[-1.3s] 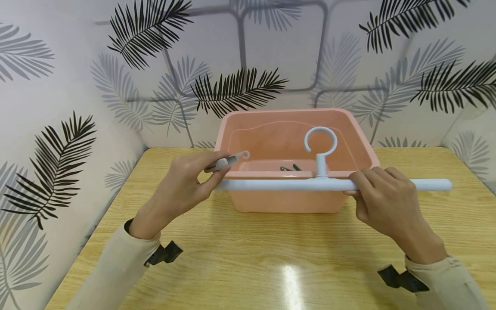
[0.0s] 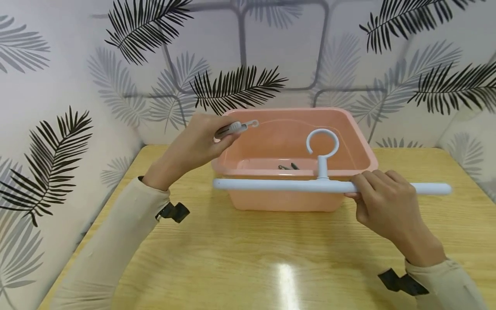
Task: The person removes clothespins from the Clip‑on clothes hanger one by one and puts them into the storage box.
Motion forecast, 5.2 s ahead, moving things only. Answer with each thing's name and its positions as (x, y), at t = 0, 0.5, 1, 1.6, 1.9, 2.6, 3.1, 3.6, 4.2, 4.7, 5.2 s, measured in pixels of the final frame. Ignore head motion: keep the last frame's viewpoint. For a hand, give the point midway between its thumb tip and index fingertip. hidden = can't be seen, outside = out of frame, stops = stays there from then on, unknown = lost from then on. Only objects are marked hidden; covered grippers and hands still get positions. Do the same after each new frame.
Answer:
light blue clothes hanger: (323, 185) (320, 190) (322, 192) (324, 194) (324, 195) (321, 196) (312, 200) (305, 216) (301, 237) (293, 246) (291, 245)
gray clothespin with hook: (236, 128) (246, 121) (260, 126) (258, 140) (256, 148) hidden hidden hidden hidden hidden hidden
left hand: (238, 139) (247, 130) (257, 133) (256, 146) (256, 149) (257, 166) (267, 198) (266, 214) (262, 234) (258, 240) (258, 241)
right hand: (348, 184) (344, 188) (345, 190) (346, 191) (345, 192) (343, 192) (336, 196) (329, 211) (325, 231) (315, 243) (312, 243)

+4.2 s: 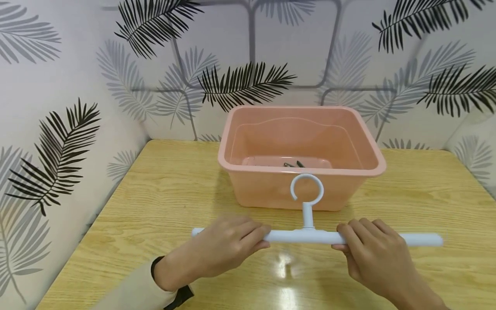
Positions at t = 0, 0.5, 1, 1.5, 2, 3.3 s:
light blue clothes hanger: (308, 235) (299, 244) (297, 243) (295, 241) (293, 246) (293, 250)
left hand: (270, 231) (264, 237) (264, 238) (262, 239) (261, 242) (263, 244)
right hand: (333, 230) (322, 242) (318, 242) (313, 241) (309, 244) (310, 247)

